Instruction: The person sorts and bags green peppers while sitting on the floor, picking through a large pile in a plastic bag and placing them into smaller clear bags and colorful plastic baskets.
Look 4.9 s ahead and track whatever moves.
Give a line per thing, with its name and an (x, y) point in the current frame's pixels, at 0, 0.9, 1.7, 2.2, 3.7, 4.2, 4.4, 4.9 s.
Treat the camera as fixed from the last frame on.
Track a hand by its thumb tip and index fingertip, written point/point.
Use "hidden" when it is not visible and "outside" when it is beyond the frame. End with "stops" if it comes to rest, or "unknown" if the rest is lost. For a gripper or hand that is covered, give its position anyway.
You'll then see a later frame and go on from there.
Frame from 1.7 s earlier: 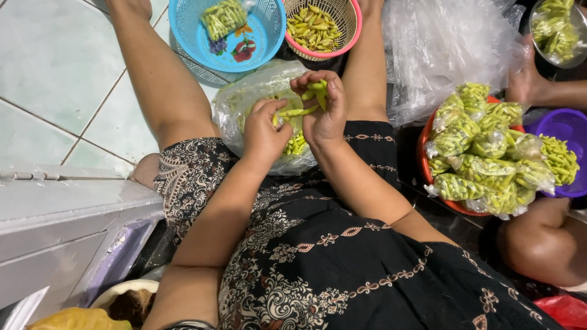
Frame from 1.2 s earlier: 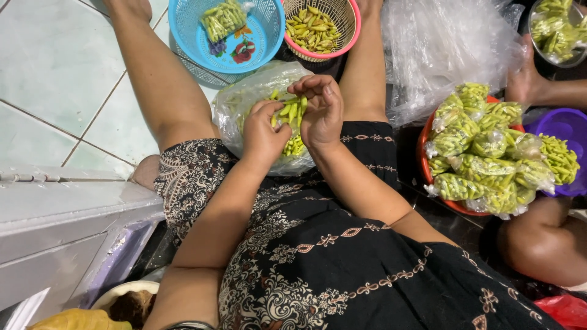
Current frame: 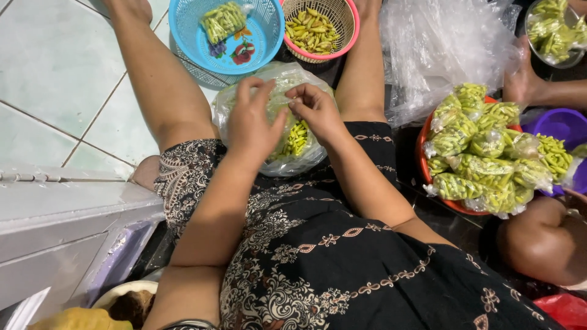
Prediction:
small clear bag of green peppers: (280, 124) (278, 122) (272, 120) (270, 129) (264, 133) (291, 114) (293, 118) (286, 106)
left hand: (284, 114)/(275, 88) (271, 116)/(265, 107) (251, 100)/(250, 96) (264, 107)/(259, 104) (269, 84)/(256, 89) (253, 74)/(240, 71) (276, 102)/(252, 70) (300, 125)/(295, 119)
right hand: (290, 104)/(287, 94) (295, 95)/(298, 91) (289, 90)/(293, 79) (283, 106)/(289, 84) (270, 119)/(261, 106) (306, 93)/(280, 73) (288, 87)/(277, 83) (290, 60)/(268, 53)

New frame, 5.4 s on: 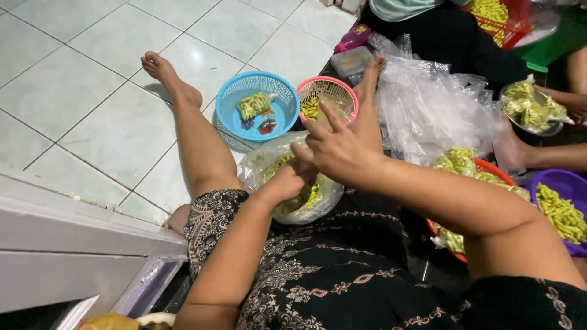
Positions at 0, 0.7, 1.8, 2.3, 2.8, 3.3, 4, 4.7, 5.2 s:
small clear bag of green peppers: (304, 174) (300, 173) (293, 164) (301, 186) (301, 187) (308, 188) (310, 200) (315, 195) (307, 188)
left hand: (315, 183)/(319, 179) (311, 166)/(306, 160) (293, 143)/(291, 141) (313, 169)/(308, 164) (313, 177)/(308, 172) (318, 180)/(310, 173) (331, 195)/(321, 185) (309, 173)/(311, 170) (303, 166)/(304, 168)
right hand: (311, 152)/(303, 148) (356, 149)/(372, 144) (300, 153)/(303, 155) (313, 160)/(320, 160) (322, 171)/(319, 158) (331, 187)/(309, 154) (323, 190)/(318, 173) (324, 179)/(323, 173) (313, 170)/(314, 178)

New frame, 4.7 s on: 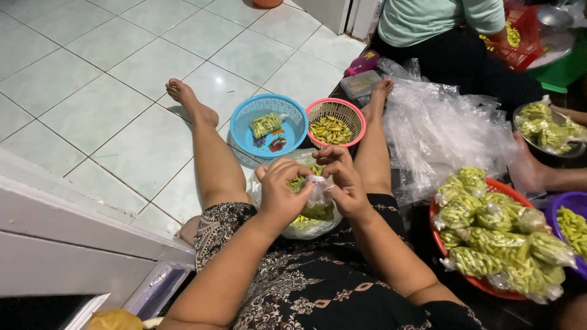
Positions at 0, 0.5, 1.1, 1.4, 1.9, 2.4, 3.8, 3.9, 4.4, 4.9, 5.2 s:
small clear bag of green peppers: (316, 204) (309, 196) (306, 194) (305, 194) (306, 197) (307, 197) (282, 133) stops
large plastic bag of green peppers: (298, 196) (298, 196) (298, 196) (298, 196) (298, 196) (298, 196) (296, 196) (299, 197) (301, 196) (301, 186) (300, 183)
left hand: (311, 182)/(311, 178) (304, 174)/(304, 176) (311, 195)/(311, 182) (308, 194)/(306, 182) (306, 194)/(305, 186) (301, 193)/(297, 176) (277, 180)/(255, 161) (281, 189)/(254, 161) (256, 178)/(253, 174) (282, 199)/(261, 186) (258, 172)/(251, 170)
right hand: (324, 187)/(323, 182) (314, 179)/(315, 186) (310, 186)/(314, 189) (305, 187)/(312, 190) (305, 188)/(309, 188) (312, 180)/(312, 182) (294, 209)/(290, 202) (295, 210)/(291, 193) (303, 192)/(317, 176) (323, 166)/(330, 152) (347, 180)/(355, 166)

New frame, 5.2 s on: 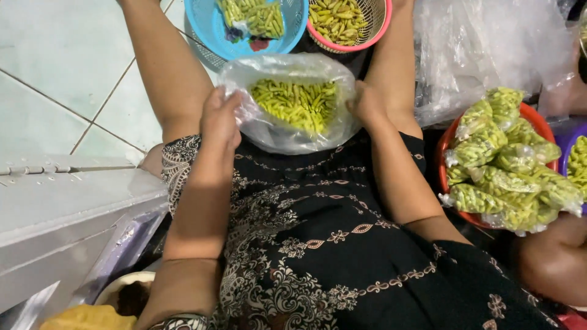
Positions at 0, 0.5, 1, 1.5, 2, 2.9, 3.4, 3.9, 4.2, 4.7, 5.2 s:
large plastic bag of green peppers: (292, 104) (304, 100) (304, 114) (309, 101) (301, 100) stops
small clear plastic bag: hidden hidden hidden hidden hidden (418, 103) (437, 107) (338, 123) (343, 137) (320, 157) (288, 155)
left hand: (238, 92)/(225, 85) (247, 106)/(241, 100) (252, 103)/(248, 108) (286, 117)/(274, 102) (224, 88)/(206, 75) (196, 84)/(198, 86) (213, 86)/(216, 82) (371, 212)/(366, 165) (383, 236)/(394, 221) (310, 158)/(310, 152) (261, 148)/(272, 144)
right hand: (348, 100)/(360, 81) (372, 87)/(387, 67) (309, 141)/(312, 135) (308, 122)/(300, 100) (346, 139)/(340, 119) (390, 129)/(405, 109) (418, 140)/(446, 115) (377, 174)/(377, 159) (377, 197)/(370, 184) (356, 111)/(345, 107) (289, 121)/(284, 78)

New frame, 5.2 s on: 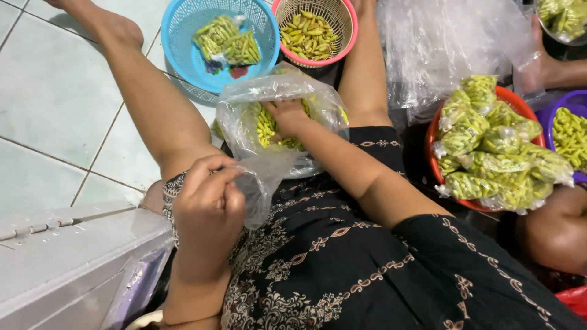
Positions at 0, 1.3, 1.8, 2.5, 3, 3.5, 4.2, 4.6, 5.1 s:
small clear plastic bag: (260, 183) (244, 178) (241, 182) (242, 176) (221, 179) (243, 161) (299, 118) stops
handful of green peppers: hidden (285, 118) (288, 111) (293, 111) (294, 113) (309, 99) (347, 59) (340, 71) (326, 87)
left hand: (232, 181)/(243, 175) (215, 185)/(219, 165) (215, 181)/(222, 165) (216, 175)/(225, 162) (168, 186)/(184, 173) (206, 149)/(222, 133) (287, 93)/(298, 87) (289, 100)/(298, 94) (283, 102)/(292, 96)
right hand: (274, 141)/(262, 101) (272, 107)/(280, 107) (302, 89)/(280, 96) (307, 90)/(288, 94) (301, 95)/(289, 98) (321, 77)/(309, 78) (378, 32)/(354, 28) (368, 40)/(344, 39) (345, 53)/(334, 55)

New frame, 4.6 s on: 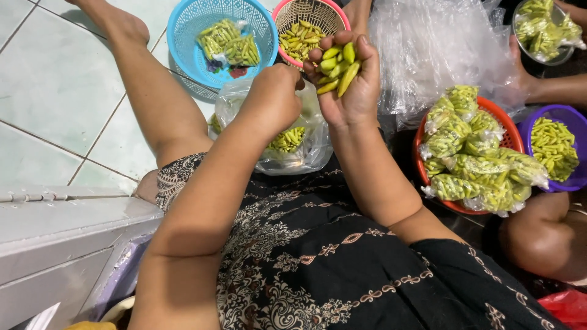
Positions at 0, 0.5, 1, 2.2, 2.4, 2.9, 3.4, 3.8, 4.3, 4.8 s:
small clear plastic bag: (300, 115) (296, 117) (293, 118) (246, 124) (246, 120) (248, 117) (249, 119) (248, 120) (242, 124) (244, 126)
handful of green peppers: (338, 69) (325, 82) (328, 75) hidden hidden hidden hidden hidden hidden hidden
left hand: (289, 97)/(298, 92) (284, 99)/(292, 94) (282, 102)/(291, 95) (207, 126)/(224, 108) (207, 120)/(223, 104) (209, 118)/(224, 101) (211, 119)/(226, 102) (207, 121)/(222, 104) (205, 125)/(222, 108) (218, 125)/(233, 110)
right hand: (363, 40)/(342, 39) (342, 51)/(332, 52) (342, 56)/(321, 60) (254, 131)/(259, 109) (254, 131)/(259, 107) (252, 137)/(256, 107) (254, 133)/(257, 112) (256, 129)/(257, 112) (264, 123)/(275, 121) (290, 90)/(281, 96)

